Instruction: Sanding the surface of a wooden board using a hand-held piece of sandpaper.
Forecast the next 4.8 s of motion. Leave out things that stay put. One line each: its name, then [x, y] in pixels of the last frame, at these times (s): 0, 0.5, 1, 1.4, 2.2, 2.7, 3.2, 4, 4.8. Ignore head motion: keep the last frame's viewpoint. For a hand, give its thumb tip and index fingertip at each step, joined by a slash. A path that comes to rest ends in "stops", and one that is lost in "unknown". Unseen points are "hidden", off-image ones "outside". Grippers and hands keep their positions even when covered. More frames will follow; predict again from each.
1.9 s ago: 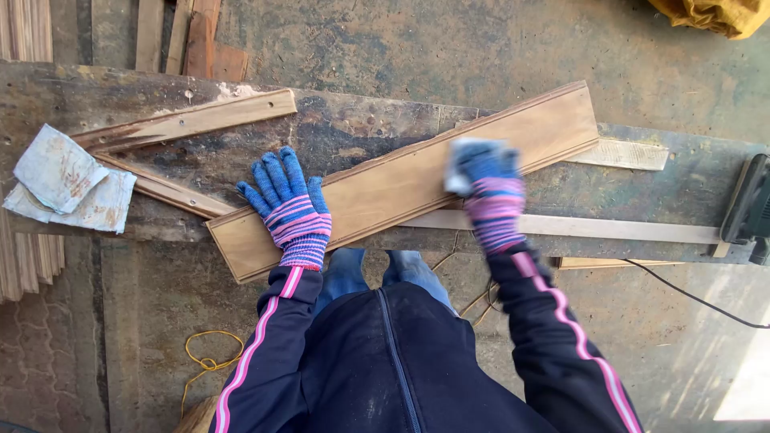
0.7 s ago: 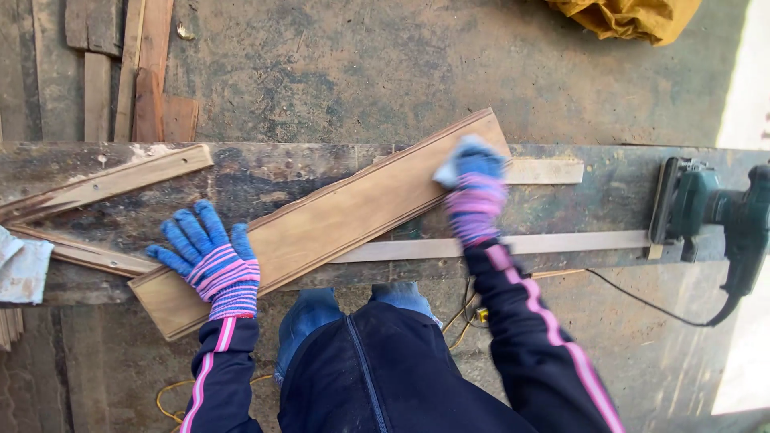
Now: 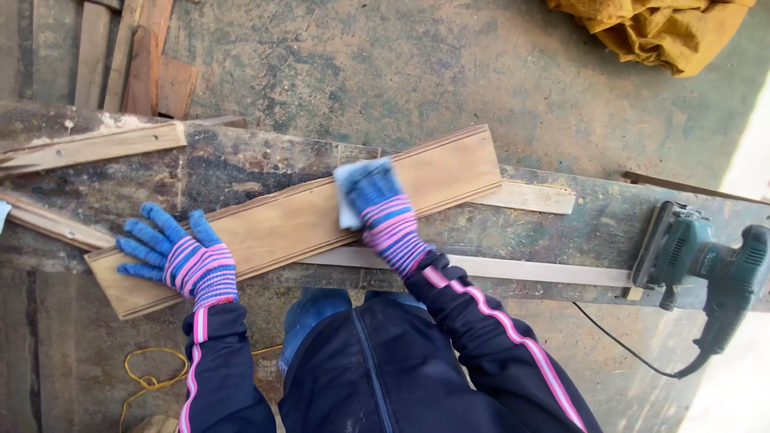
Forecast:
long wooden board with grooved edges: [301, 221] [315, 213] [310, 225] [288, 234] [261, 239] [270, 235] [269, 241] [273, 235] [295, 222]
folded pale blue sandpaper: [363, 191] [354, 187] [363, 202] [245, 232] [246, 257] [275, 253] [302, 248] [238, 238] [255, 262]
left hand: [198, 211]/[144, 205] [210, 215]/[154, 194] [128, 275]/[137, 296] [124, 272]/[145, 296] [123, 270]/[146, 293] [122, 270]/[142, 298] [123, 272]/[147, 298] [119, 274]/[143, 294] [112, 266]/[133, 290]
right hand: [367, 222]/[350, 191] [357, 220]/[335, 182] [368, 223]/[353, 201] [252, 244]/[233, 235] [249, 264]/[234, 254] [281, 265]/[260, 256] [306, 256]/[284, 249] [243, 248]/[227, 239] [269, 270]/[240, 255]

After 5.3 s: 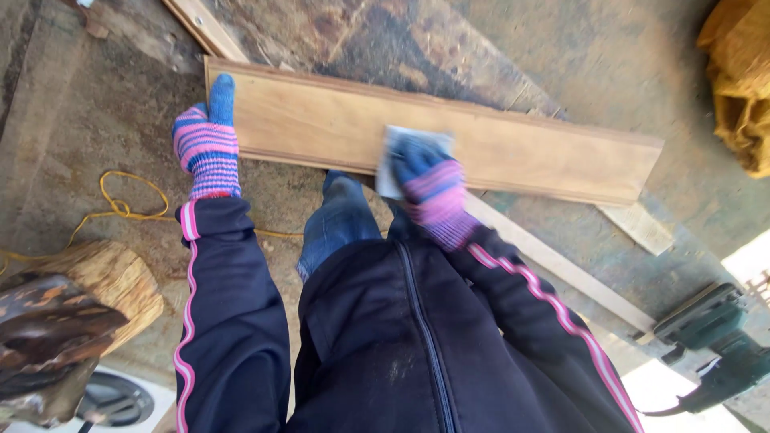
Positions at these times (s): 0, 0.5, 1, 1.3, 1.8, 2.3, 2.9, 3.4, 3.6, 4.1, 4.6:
long wooden board with grooved edges: [431, 136] [424, 144] [417, 147] [398, 142] [385, 129] [382, 142] [450, 147] [460, 145] [452, 144] [441, 147] [454, 143]
folded pale blue sandpaper: [411, 161] [537, 147] [614, 160] [486, 139] [464, 132] [479, 171] [463, 192] [332, 164] [444, 180] [461, 189] [502, 191]
left hand: [229, 80]/[220, 118] [231, 84]/[218, 119] [229, 71]/[213, 108] [233, 64]/[215, 101] [248, 89]/[233, 118] [234, 70]/[220, 104] [233, 76]/[226, 104] [245, 82]/[236, 115] [241, 81]/[236, 109] [465, 130]/[442, 68] [471, 129]/[448, 76]
right hand: [403, 174]/[394, 155] [527, 157]/[537, 131] [591, 170]/[593, 150] [488, 159]/[484, 128] [461, 144]/[465, 116] [487, 182]/[487, 181] [451, 208]/[448, 187] [318, 170]/[320, 147] [434, 190]/[427, 178] [450, 204]/[448, 184] [492, 202]/[489, 183]

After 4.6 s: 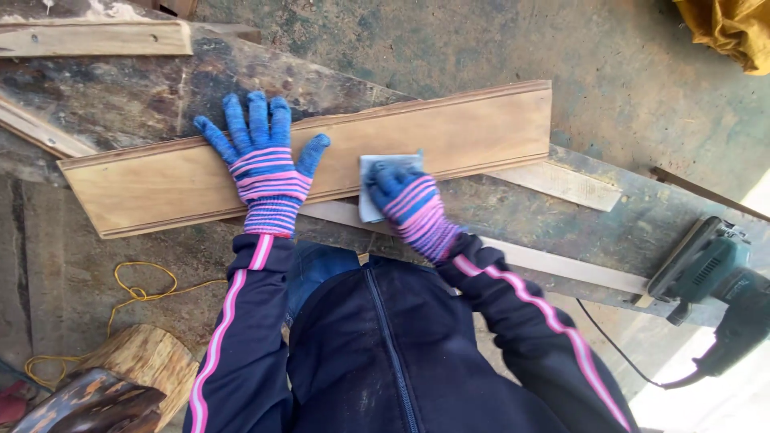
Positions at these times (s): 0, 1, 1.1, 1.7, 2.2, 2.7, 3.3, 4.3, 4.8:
long wooden board with grooved edges: [315, 160] [311, 158] [311, 158] [305, 163] [287, 169] [291, 171] [293, 172] [298, 146] [292, 153]
folded pale blue sandpaper: [389, 185] [483, 166] [410, 180] [419, 126] [469, 124] [459, 134] [424, 143] [455, 120] [501, 115]
left hand: [325, 141]/[276, 101] [321, 138]/[274, 100] [322, 139]/[277, 102] [323, 147]/[276, 105] [320, 150]/[272, 107] [319, 149]/[269, 102] [316, 148]/[268, 100] [315, 131]/[267, 77] [314, 131]/[265, 80]
right hand: [383, 199]/[371, 183] [481, 180]/[466, 164] [405, 189]/[396, 170] [428, 151]/[414, 123] [471, 149]/[455, 122] [453, 160]/[454, 126] [425, 178]/[425, 139] [446, 144]/[440, 127] [488, 138]/[484, 121]

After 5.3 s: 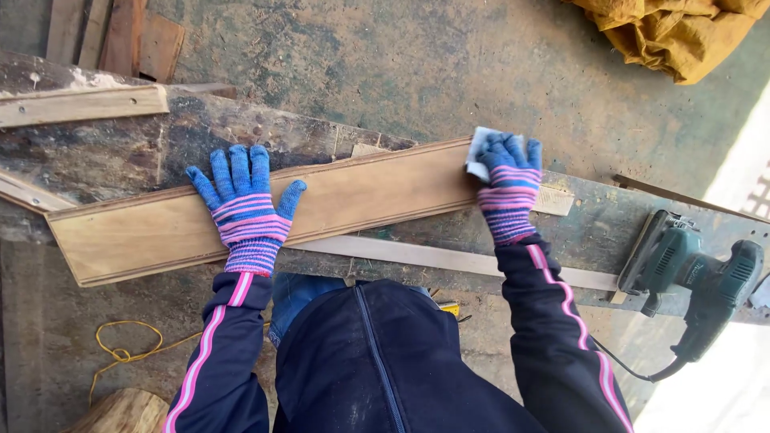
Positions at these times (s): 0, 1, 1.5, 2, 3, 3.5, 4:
long wooden board with grooved edges: [289, 207] [287, 210] [290, 203] [292, 203] [303, 208] [306, 204] [297, 202]
folded pale blue sandpaper: [491, 154] [472, 193] [371, 191] [328, 198] [410, 177] [372, 196] [371, 209]
left hand: [301, 188]/[257, 148] [279, 224]/[233, 159] [222, 220]/[185, 171] [230, 219]/[192, 170] [234, 222]/[197, 173] [234, 220]/[196, 171] [230, 217]/[189, 169]
right hand: [481, 165]/[485, 153] [461, 205]/[460, 196] [361, 204]/[362, 187] [330, 212]/[315, 186] [406, 199]/[395, 177] [377, 220]/[363, 188] [370, 226]/[363, 200]

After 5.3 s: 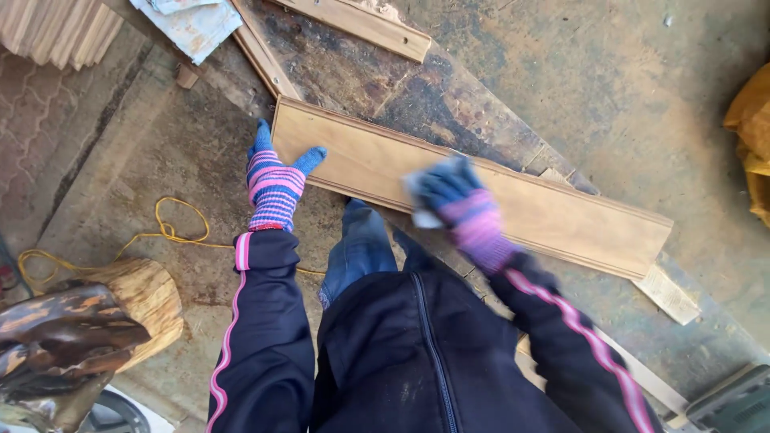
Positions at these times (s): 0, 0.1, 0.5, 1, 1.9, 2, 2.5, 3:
long wooden board with grooved edges: [467, 191] [462, 189] [458, 192] [456, 188] [366, 146] [363, 143] [404, 245] [441, 288]
folded pale blue sandpaper: [436, 192] [512, 211] [377, 182] [587, 230] [356, 183] [349, 188] [546, 255] [220, 207]
left hand: [324, 159]/[258, 123] [322, 159]/[259, 123] [317, 158]/[254, 125] [287, 149]/[281, 148] [124, 149]/[144, 130] [140, 122]/[158, 110] [125, 153]/[225, 102] [172, 141]/[278, 116]
right hand: [438, 205]/[423, 186] [504, 225]/[495, 210] [378, 198]/[367, 184] [569, 237]/[572, 225] [328, 202]/[344, 163] [316, 211]/[335, 169] [522, 261]/[540, 247] [240, 262]/[214, 185]

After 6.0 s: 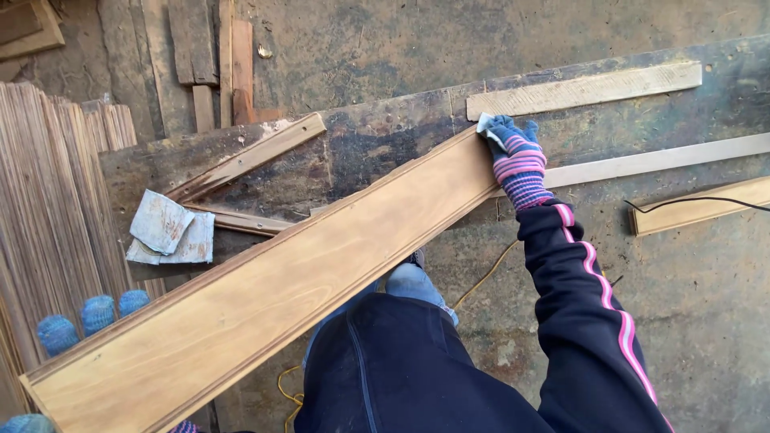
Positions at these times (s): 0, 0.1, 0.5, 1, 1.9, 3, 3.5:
long wooden board with grooved edges: hidden hidden hidden [350, 275] [349, 276] hidden [340, 294]
folded pale blue sandpaper: [496, 130] [470, 141] [454, 149] [310, 298] [194, 430] [449, 209] [432, 250]
right hand: [481, 145]/[474, 134] [474, 149]/[468, 136] [466, 155]/[459, 138] [334, 318]/[288, 297] [245, 424]/[190, 419] [455, 227]/[444, 197] [443, 270]/[426, 240]

